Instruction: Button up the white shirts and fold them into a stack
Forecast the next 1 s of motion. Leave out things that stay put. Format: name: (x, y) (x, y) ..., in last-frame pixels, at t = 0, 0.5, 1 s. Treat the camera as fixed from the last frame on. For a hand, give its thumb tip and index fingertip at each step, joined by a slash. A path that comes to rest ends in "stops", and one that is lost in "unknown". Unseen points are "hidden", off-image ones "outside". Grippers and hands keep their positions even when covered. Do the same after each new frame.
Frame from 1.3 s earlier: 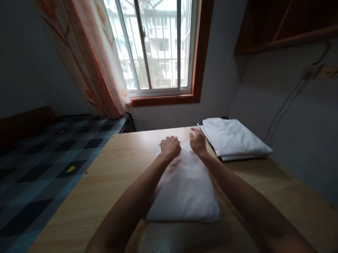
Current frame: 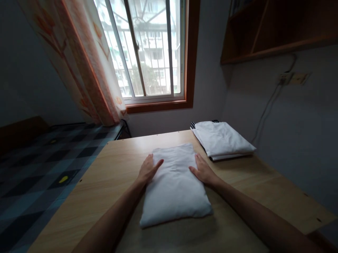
white button-up shirt: (175, 184) (177, 186) (219, 114)
left hand: (163, 160)/(155, 155) (161, 185)/(163, 178) unknown
right hand: (190, 166)/(194, 156) (199, 178)/(189, 170) (236, 113)/(232, 106)

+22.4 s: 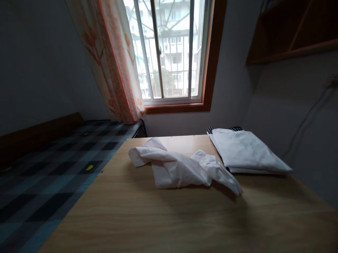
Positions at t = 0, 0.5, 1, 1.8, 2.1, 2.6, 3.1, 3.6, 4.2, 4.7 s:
white button-up shirt: (182, 168) (182, 168) (182, 168) (182, 168) (177, 182) (179, 140) (164, 169) (178, 189) (182, 201) (174, 201)

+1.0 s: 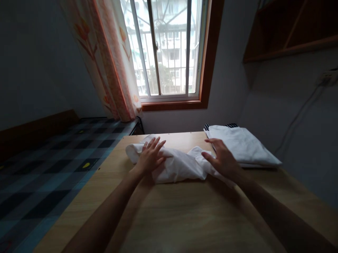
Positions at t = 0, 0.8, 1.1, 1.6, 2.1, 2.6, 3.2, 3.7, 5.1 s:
white button-up shirt: (178, 164) (178, 164) (175, 177) (176, 136) (163, 165) (177, 183) (180, 195) (172, 195) (195, 200)
left hand: (165, 156)/(165, 143) (155, 167)/(155, 158) (161, 168)/(159, 162) (128, 135)/(127, 141) (168, 173)/(165, 170) (175, 182)/(169, 169) (144, 163)/(148, 166) unknown
right hand: (198, 154)/(199, 143) (200, 155)/(201, 148) (194, 169)/(196, 156) (215, 125)/(218, 125) (211, 158)/(210, 156) (223, 137)/(230, 136) (216, 175)/(218, 160) (225, 148)/(223, 151) unknown

